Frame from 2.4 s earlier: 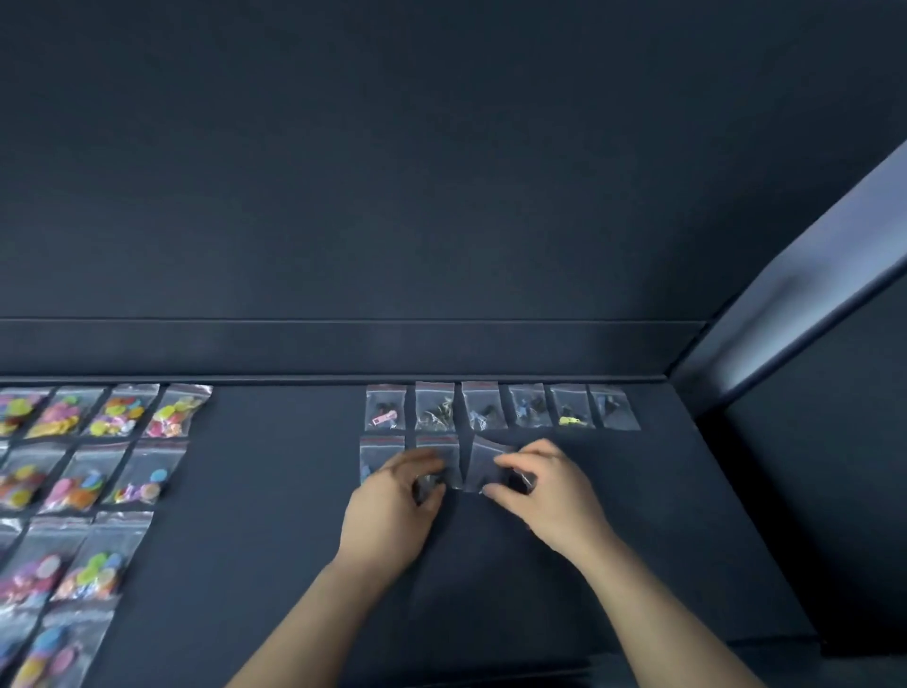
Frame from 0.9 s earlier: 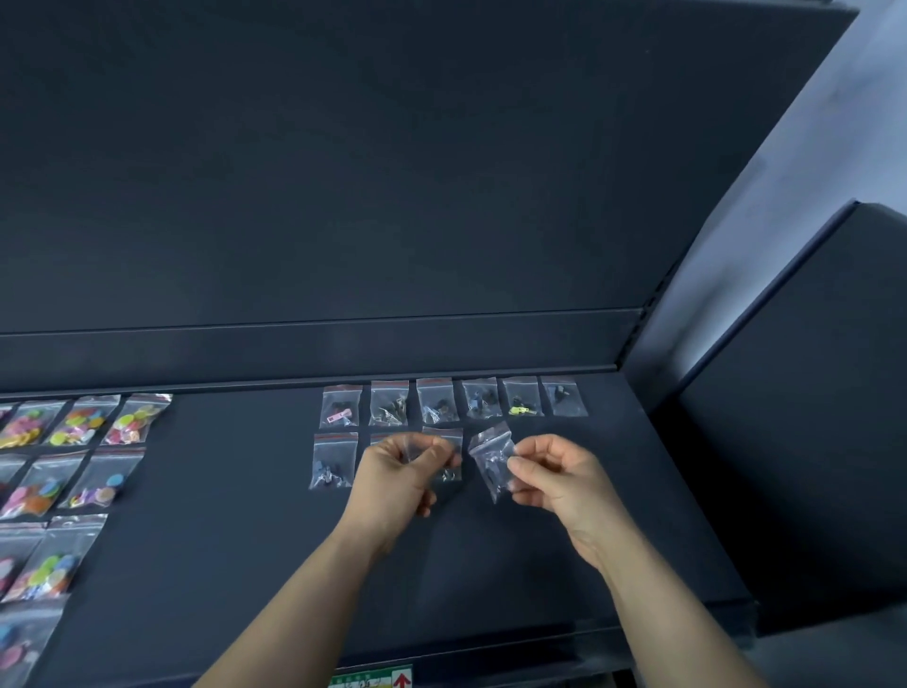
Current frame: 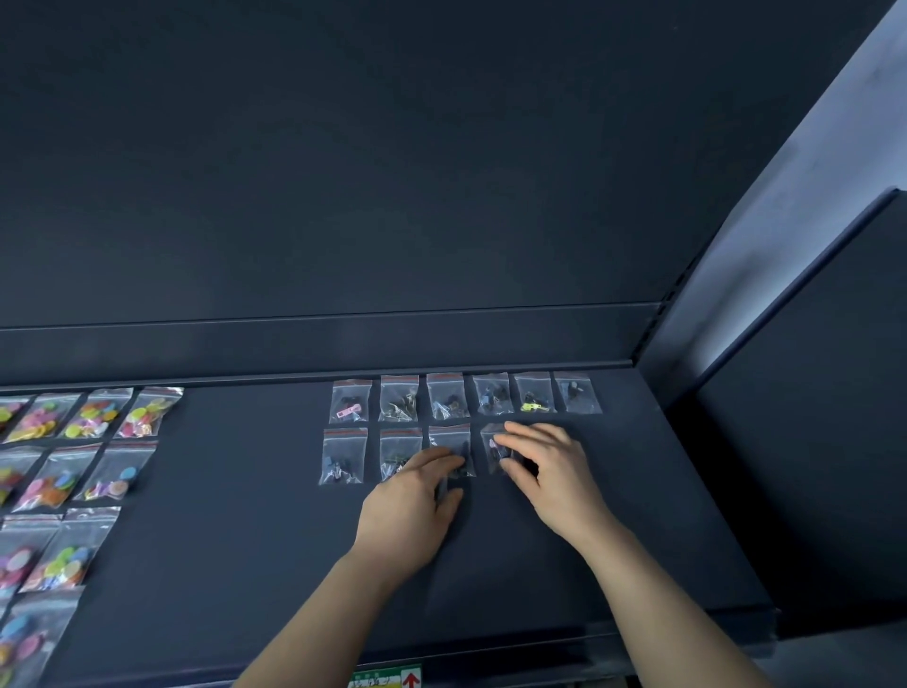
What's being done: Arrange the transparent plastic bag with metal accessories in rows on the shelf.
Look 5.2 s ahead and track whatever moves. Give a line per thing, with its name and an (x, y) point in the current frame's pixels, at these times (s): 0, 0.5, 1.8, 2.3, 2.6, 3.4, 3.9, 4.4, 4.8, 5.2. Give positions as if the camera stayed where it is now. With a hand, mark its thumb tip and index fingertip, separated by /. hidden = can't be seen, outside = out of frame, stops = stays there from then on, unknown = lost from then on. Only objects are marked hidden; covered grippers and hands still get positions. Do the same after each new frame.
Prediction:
small zip bag with pink zipper pull: hidden hidden hidden hidden hidden (564, 447) (595, 434) (602, 442) stops
bunch of clear zip bags: (438, 461) (444, 465) hidden hidden (488, 463) hidden hidden hidden hidden hidden
left hand: (458, 479)/(465, 445) (451, 430)/(453, 434) (499, 478)/(513, 444) (502, 479)/(516, 445) (479, 450)/(494, 422) (540, 439)/(541, 425) (546, 442)/(551, 420) (555, 451)/(558, 431) (529, 433)/(534, 420) (221, 479)/(226, 481)
right hand: (502, 457)/(493, 433) (513, 444)/(505, 441) (565, 446)/(574, 445) (551, 449)/(549, 429) (560, 447)/(553, 443) (579, 460)/(585, 458) (620, 442)/(613, 444) (601, 457)/(598, 437) (602, 431)/(598, 414) (389, 410)/(378, 407)

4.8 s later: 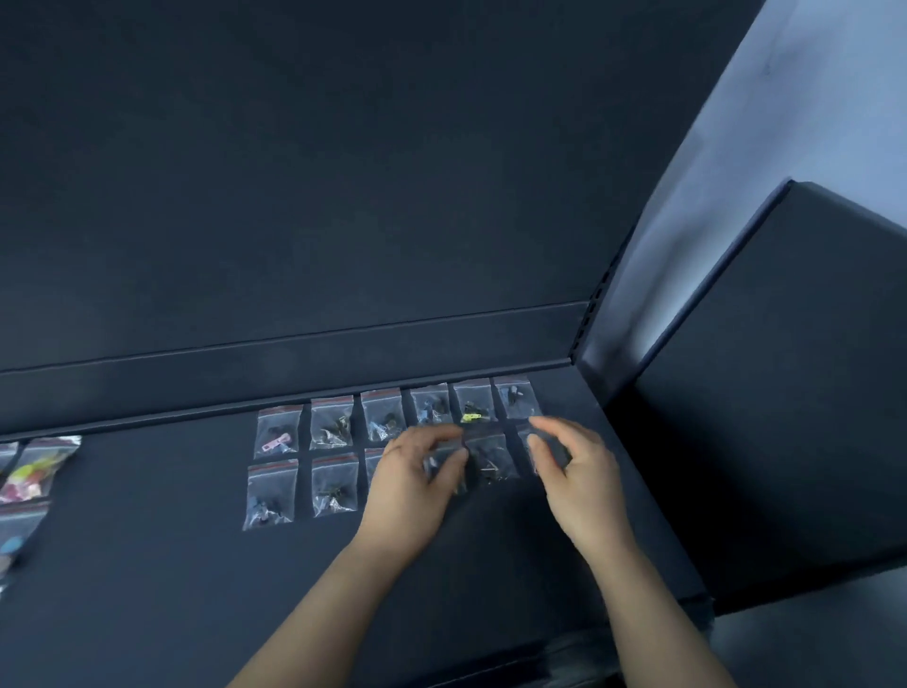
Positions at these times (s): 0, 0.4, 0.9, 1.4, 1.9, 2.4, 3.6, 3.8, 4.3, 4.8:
left hand: (461, 450)/(465, 435) (100, 554)/(106, 556) unknown
right hand: (535, 438)/(530, 421) (303, 446)/(288, 446) outside outside outside outside outside outside outside outside

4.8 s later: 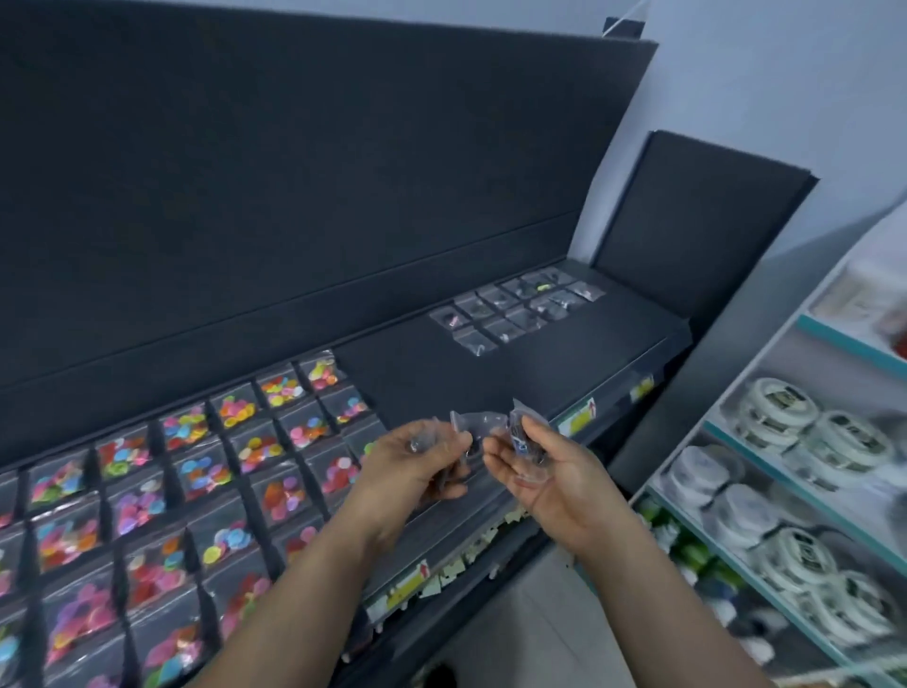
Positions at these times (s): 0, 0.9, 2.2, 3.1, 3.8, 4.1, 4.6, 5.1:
handful of clear hardware bags: (437, 443) (522, 336) (473, 367) (531, 344) (513, 339) (497, 366) (501, 369) (497, 352)
small zip bag of purple metal parts: hidden (553, 324) (515, 361) hidden (527, 351) stops
small zip bag of metal sliders: hidden hidden hidden (558, 321) (546, 343) (542, 349) stops
left hand: (470, 439)/(467, 446) (539, 321)/(536, 325) (495, 365)/(481, 360) (566, 333)/(549, 336) (533, 330)/(531, 333) (516, 362)/(506, 353) (517, 360)/(503, 356) (514, 338)/(497, 337)
right hand: (517, 419)/(500, 420) (548, 333)/(536, 311) (518, 363)/(538, 376) (557, 325)/(543, 308) (551, 343)/(552, 339) (542, 342)/(540, 327) (536, 353)/(523, 341) (546, 333)/(535, 330)

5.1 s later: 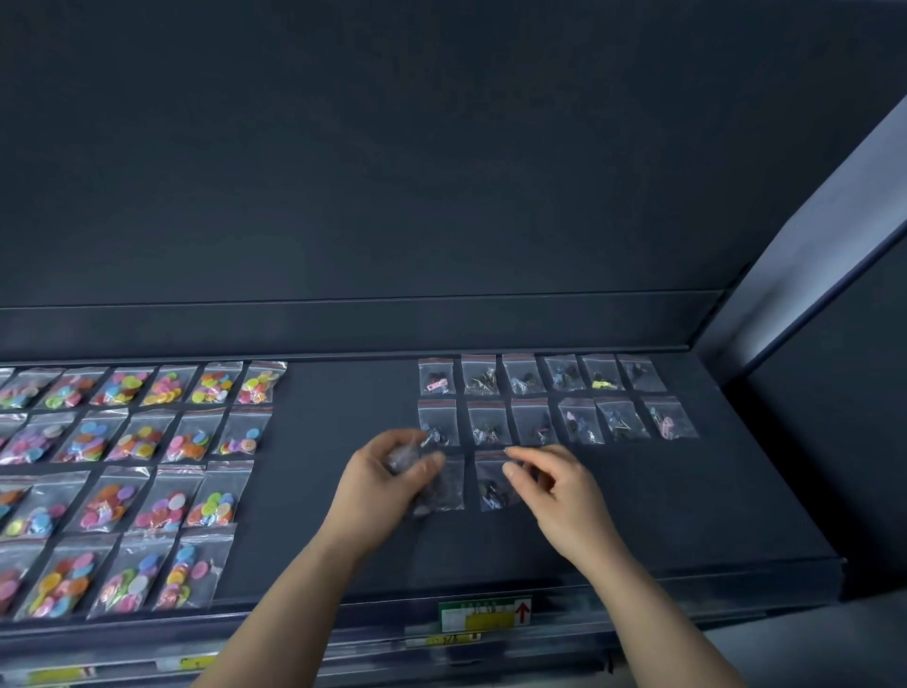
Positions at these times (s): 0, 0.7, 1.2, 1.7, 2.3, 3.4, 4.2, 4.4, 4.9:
handful of clear hardware bags: (410, 462) (481, 462) (478, 476) (489, 488) (500, 441) (552, 463) (526, 480) hidden hidden
small zip bag of dark metal sliders: hidden (532, 468) (555, 484) (551, 479) (568, 486) stops
small zip bag of metal fittings: hidden hidden hidden hidden hidden (602, 459) (599, 480) stops
left hand: (438, 455)/(428, 439) (523, 476)/(518, 463) (499, 480)/(497, 467) (491, 480)/(505, 472) (512, 426)/(525, 428) (606, 473)/(596, 461) (554, 489)/(550, 463) (553, 492)/(548, 463) (563, 481)/(558, 455)
right hand: (508, 465)/(504, 450) (544, 478)/(556, 464) (560, 476)/(576, 481) (546, 481)/(544, 457) (575, 455)/(567, 451) (620, 453)/(620, 456) (604, 477)/(604, 452) (596, 482)/(607, 445) (598, 480)/(607, 456)

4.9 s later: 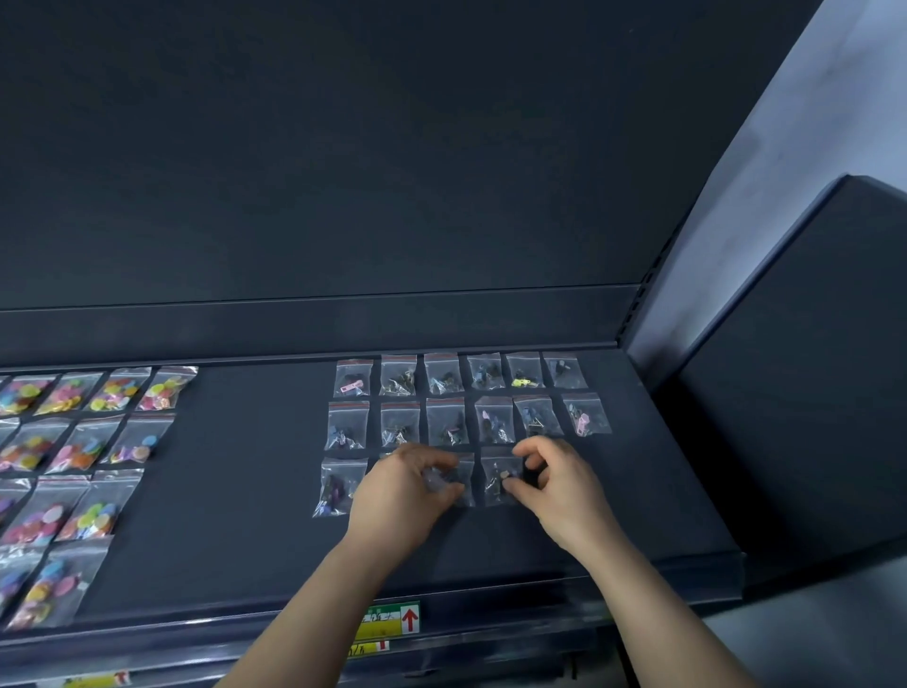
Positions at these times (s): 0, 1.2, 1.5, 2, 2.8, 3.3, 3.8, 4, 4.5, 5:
small zip bag of pale metal fittings: hidden hidden hidden hidden (526, 450) (556, 446) (560, 446) (547, 464) (563, 445) (562, 471)
left hand: (461, 481)/(459, 455) (483, 443)/(485, 452) (455, 467)/(453, 452) (452, 494)/(454, 467) (514, 462)/(505, 447) (533, 443)/(529, 449) (555, 460)/(540, 455) (537, 467)/(525, 457) (541, 454)/(534, 443) (516, 476)/(513, 446)
right hand: (503, 479)/(514, 454) (516, 471)/(516, 465) (507, 472)/(520, 454) (497, 472)/(501, 449) (543, 451)/(540, 455) (568, 451)/(564, 435) (571, 439)/(564, 438) (578, 448)/(566, 453) (576, 441)/(571, 442) (564, 474)/(562, 446)

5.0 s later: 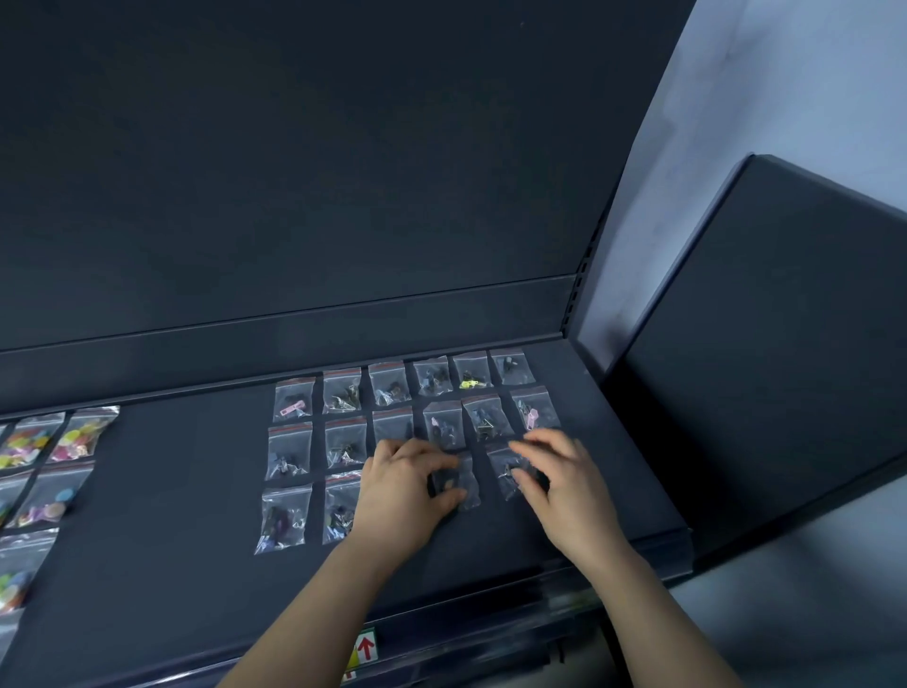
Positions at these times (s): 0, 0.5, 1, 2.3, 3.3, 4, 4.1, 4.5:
left hand: (466, 482)/(461, 451) (466, 481)/(460, 454) (224, 476)/(224, 470) outside outside outside outside outside
right hand: (514, 473)/(511, 445) (502, 484)/(506, 457) (395, 404)/(384, 395) outside outside outside outside outside

